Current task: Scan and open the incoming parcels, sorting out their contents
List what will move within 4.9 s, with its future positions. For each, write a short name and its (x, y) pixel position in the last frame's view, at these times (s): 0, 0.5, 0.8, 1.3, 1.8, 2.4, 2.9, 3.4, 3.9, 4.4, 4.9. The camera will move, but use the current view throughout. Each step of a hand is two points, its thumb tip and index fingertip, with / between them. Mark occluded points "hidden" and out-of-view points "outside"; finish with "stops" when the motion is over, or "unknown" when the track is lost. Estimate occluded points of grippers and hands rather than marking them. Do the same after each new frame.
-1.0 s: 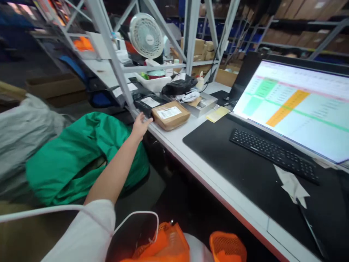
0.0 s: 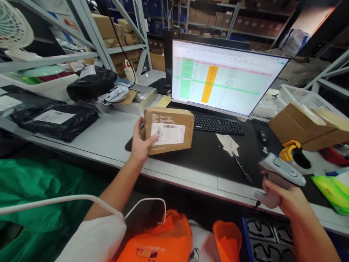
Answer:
brown cardboard parcel: (154, 135) (185, 140) (168, 145) (169, 145) (172, 137) (169, 141) (169, 142) (162, 142) (155, 142) (162, 137) (162, 137)
gray handheld barcode scanner: (278, 177) (262, 170) (284, 172) stops
black utility knife: (243, 169) (243, 169) (243, 169) (243, 169) (239, 158) (217, 158) (205, 140) (184, 133) (183, 150) (186, 151) (188, 146)
right hand: (261, 180)/(262, 173) (253, 174)/(254, 171) (283, 169)/(287, 171) (224, 131)/(227, 127) (234, 157)/(238, 158) (220, 163)/(215, 157) (209, 143)/(205, 137) (183, 136)/(180, 137) (179, 141)/(178, 140) (192, 157)/(186, 151) (195, 146)/(189, 141)

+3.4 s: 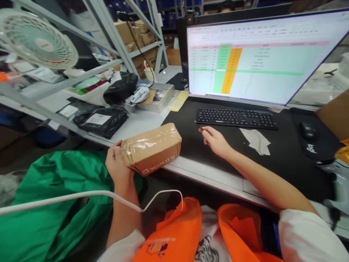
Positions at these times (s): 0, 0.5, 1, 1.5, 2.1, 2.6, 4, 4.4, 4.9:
brown cardboard parcel: (181, 140) (172, 140) (181, 134) (181, 134) (187, 137) (189, 133) (196, 140) (193, 134) (193, 138)
black utility knife: (203, 130) (201, 149) (205, 149) (208, 144) (213, 128) (201, 136) hidden hidden hidden
right hand: (202, 133)/(198, 133) (197, 139)/(196, 138) (212, 155)/(205, 148) (215, 143)/(208, 137) (213, 132)/(209, 125) (209, 141)/(203, 134) (212, 129)/(218, 116) (215, 132)/(214, 125) (218, 155)/(220, 156)

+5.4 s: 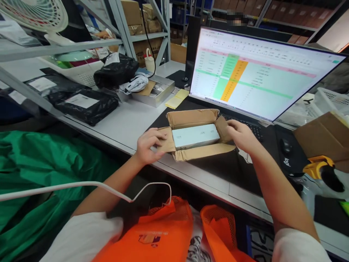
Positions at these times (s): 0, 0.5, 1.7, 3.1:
brown cardboard parcel: (195, 136) (203, 140) (205, 136) (167, 139)
gray handheld barcode scanner: (308, 191) (308, 191) hidden (314, 197)
light blue and pink product box: (195, 136) (203, 139) (137, 83) (210, 140)
left hand: (164, 150)/(160, 146) (188, 146)/(201, 126) (109, 101)/(130, 99) (214, 143)/(229, 146)
right hand: (222, 130)/(220, 128) (236, 144)/(229, 142) (231, 135)/(227, 131) (295, 192)/(308, 201)

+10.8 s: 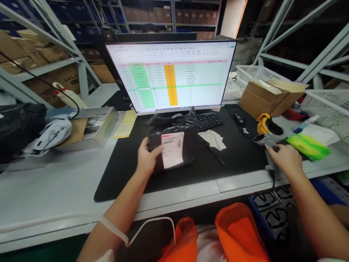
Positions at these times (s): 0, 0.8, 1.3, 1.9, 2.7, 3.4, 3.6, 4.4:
black utility knife: (215, 154) (215, 154) (223, 147) (229, 171) (189, 160) (261, 195) (245, 184) (168, 188)
black plastic mailer parcel: (172, 142) (167, 147) (163, 146) (184, 170) (197, 180) (191, 176) (191, 176) (176, 185)
left hand: (164, 145)/(156, 139) (154, 143)/(152, 135) (141, 138)/(144, 137) (158, 173)/(155, 166) (179, 180)/(173, 191) (170, 160)/(164, 163) (184, 155)/(181, 155) (163, 191)/(156, 207)
right hand: (263, 145)/(266, 148) (208, 138)/(213, 138) (225, 151)/(225, 151) (231, 176)/(227, 166) (196, 161)/(196, 159) (273, 199)/(256, 188) (253, 186)/(242, 176) (191, 180)/(181, 176)

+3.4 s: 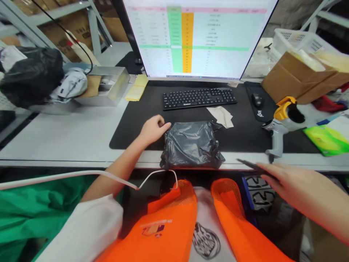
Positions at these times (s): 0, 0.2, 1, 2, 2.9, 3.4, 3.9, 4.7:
gray handheld barcode scanner: (277, 136) (277, 136) (277, 136) (277, 136) (277, 136) (277, 136) (253, 158) (231, 143)
black utility knife: (254, 167) (242, 156) (168, 144) (227, 134) stops
black plastic mailer parcel: (191, 144) (191, 144) (176, 147) (177, 145) (179, 150) (185, 154) (178, 134) (178, 135)
left hand: (174, 125)/(168, 128) (187, 124)/(185, 124) (164, 150)/(156, 160) (168, 162)/(158, 166) (162, 172)/(164, 160) (170, 142)/(164, 143) (155, 131)/(156, 138) (179, 154)/(182, 140)
right hand: (264, 173)/(251, 163) (248, 159)/(240, 151) (190, 144)/(181, 140) (194, 157)/(206, 157) (196, 149)/(195, 134) (271, 140)/(278, 144) (244, 167)/(234, 154) (232, 156)/(219, 147)

